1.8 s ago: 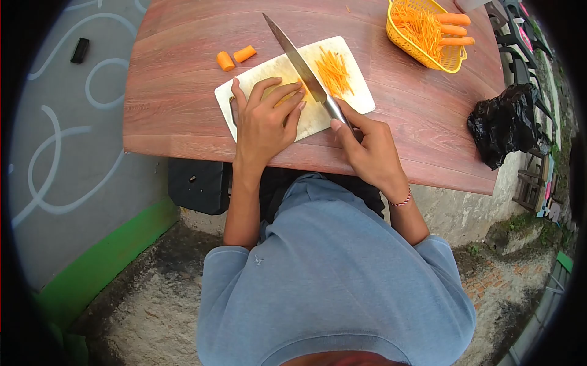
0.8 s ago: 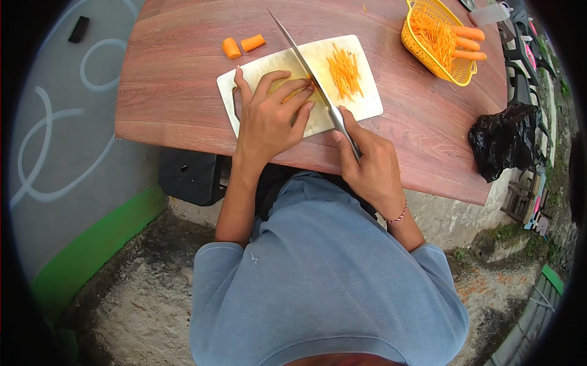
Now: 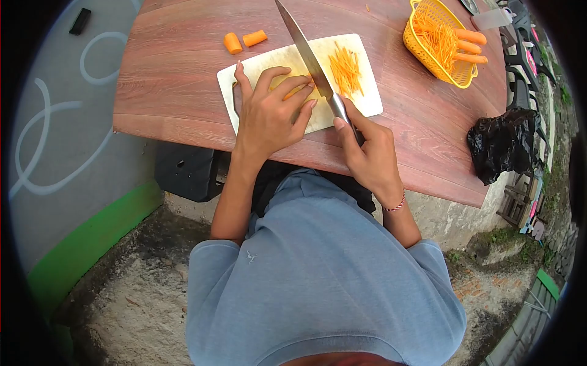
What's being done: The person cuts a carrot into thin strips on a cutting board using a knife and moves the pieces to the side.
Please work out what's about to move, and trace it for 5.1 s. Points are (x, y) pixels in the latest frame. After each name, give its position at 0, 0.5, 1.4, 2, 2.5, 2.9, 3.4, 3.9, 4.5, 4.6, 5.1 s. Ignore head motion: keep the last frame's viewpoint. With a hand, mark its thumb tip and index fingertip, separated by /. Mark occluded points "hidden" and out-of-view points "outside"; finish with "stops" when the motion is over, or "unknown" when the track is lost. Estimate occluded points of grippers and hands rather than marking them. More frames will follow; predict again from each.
steel chef's knife: (320, 78) (318, 82) (319, 80) (318, 82) (313, 77) (321, 81) (331, 79) (345, 80) (331, 84) (330, 84) (335, 82)
left hand: (311, 102)/(310, 90) (311, 102)/(310, 90) (311, 104)/(308, 92) (310, 104)/(308, 93) (311, 104)/(308, 92) (313, 106)/(310, 92) (311, 106)/(310, 97) (296, 115)/(301, 102) (310, 96)/(312, 87) (310, 93)/(314, 84) (324, 109)/(326, 96)
right hand: (337, 124)/(340, 100) (332, 129)/(336, 104) (334, 123)/(337, 99) (330, 127)/(336, 100) (325, 123)/(333, 96) (338, 127)/(341, 101) (344, 128)/(348, 100) (356, 125)/(360, 98) (348, 122)/(344, 100) stops

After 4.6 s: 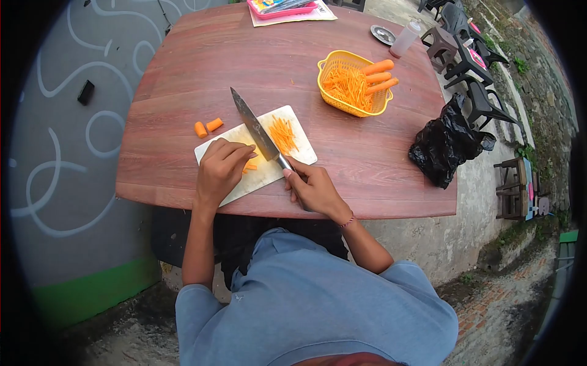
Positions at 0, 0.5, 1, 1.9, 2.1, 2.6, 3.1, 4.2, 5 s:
steel chef's knife: (268, 148) (271, 146) (274, 151) (266, 151) (264, 150) (286, 128) (270, 147) (270, 135) (263, 150)
left hand: (249, 156)/(249, 149) (266, 167)/(263, 157) (263, 160)/(259, 156) (262, 159)/(261, 154) (262, 159)/(262, 155) (264, 162)/(263, 156) stops
right hand: (285, 173)/(282, 158) (286, 172)/(281, 155) (288, 180)/(289, 164) (279, 181)/(281, 160) (276, 182)/(279, 160) (294, 159)/(298, 142) (282, 176)/(283, 158) (282, 162)/(285, 145) (274, 183)/(276, 159)

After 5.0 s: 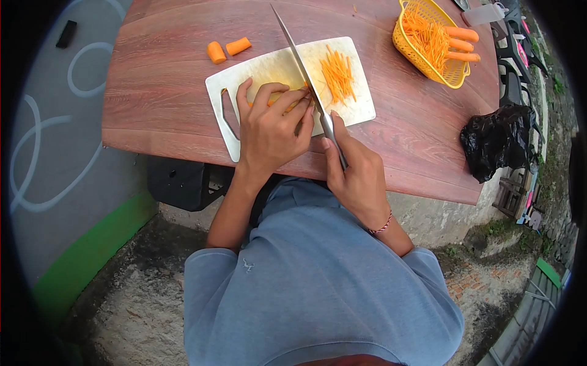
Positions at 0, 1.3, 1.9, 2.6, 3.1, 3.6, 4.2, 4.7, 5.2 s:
steel chef's knife: (314, 93) (311, 90) (331, 62) (317, 87) (330, 75) (321, 113) (338, 84) (348, 81) (345, 94)
left hand: (308, 112)/(306, 101) (309, 113)/(306, 101) (309, 111)/(307, 101) (309, 112)/(306, 102) (310, 112)/(309, 99) (293, 103)/(296, 93) (288, 110)/(291, 93) (296, 113)/(298, 90) (344, 121)/(340, 86)
right hand: (324, 143)/(331, 110) (324, 138)/(330, 106) (342, 98)/(346, 76) (332, 128)/(333, 100) (341, 118)/(344, 93) (340, 156)/(337, 128) (354, 126)/(353, 98) (364, 119)/(363, 95) (366, 148)/(368, 118)

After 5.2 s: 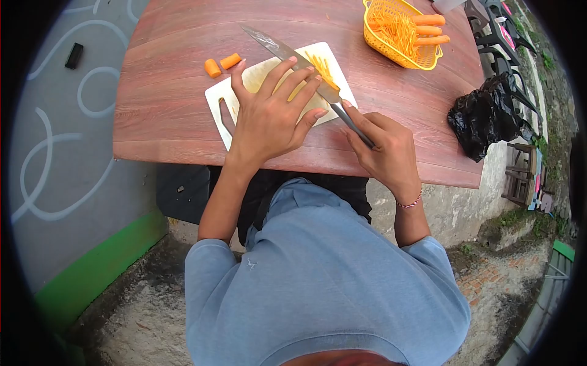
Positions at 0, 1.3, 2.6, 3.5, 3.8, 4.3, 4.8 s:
steel chef's knife: (320, 86) (335, 84) (308, 93) (307, 92) (308, 90) (313, 89) (305, 84)
thin carrot slice: hidden (267, 109) (261, 112) (290, 83) (288, 82) (289, 85) (293, 89)
left hand: (322, 109)/(315, 80) (270, 115)/(266, 99) (266, 118)/(259, 111) (290, 85)/(280, 87) (287, 86)/(280, 86) (285, 98)/(280, 93) (291, 96)/(285, 92)
right hand: (347, 132)/(342, 103) (355, 126)/(351, 102) (329, 138)/(327, 110) (328, 135)/(325, 111) (327, 133)/(326, 108) (330, 129)/(329, 104) (326, 122)/(326, 102)

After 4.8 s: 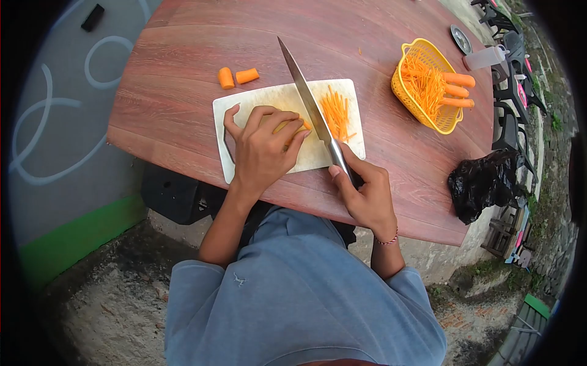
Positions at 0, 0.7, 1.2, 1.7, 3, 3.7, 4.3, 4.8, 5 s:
steel chef's knife: (320, 124) (316, 117) (316, 118) (311, 122) (309, 122) (313, 117) (309, 123) (315, 107) (310, 117)
right hand: (333, 170)/(337, 147) (327, 166)/(332, 141) (328, 168)/(333, 145) (326, 173)/(328, 145) (322, 175)/(329, 143) (324, 162)/(330, 133) (320, 177)/(328, 146) (324, 149)/(329, 125) (320, 160)/(324, 135)

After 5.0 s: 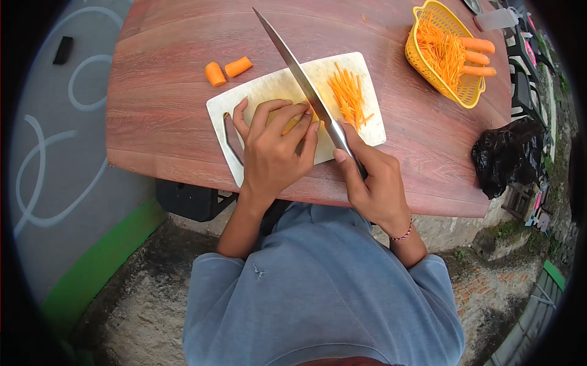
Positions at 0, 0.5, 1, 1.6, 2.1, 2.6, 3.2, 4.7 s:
steel chef's knife: (318, 105) (323, 105) (329, 104) (335, 105) (353, 107) (328, 110) (334, 112) (326, 116)
thin carrot slice: hidden hidden hidden hidden (274, 142) (282, 135) (317, 112) (315, 112)
left hand: (311, 128)/(309, 117) (313, 128)/(312, 113) (293, 124)/(300, 107) (358, 142)/(350, 117) (296, 128)/(297, 115) (284, 137)/(283, 131) (308, 118)/(316, 105) (307, 133)/(311, 118)
right hand: (336, 155)/(338, 124) (341, 161)/(344, 129) (346, 156)/(350, 126) (362, 171)/(365, 142) (369, 169)/(377, 135) (354, 171)/(358, 138) (352, 170)/(358, 137) (347, 173)/(350, 145)

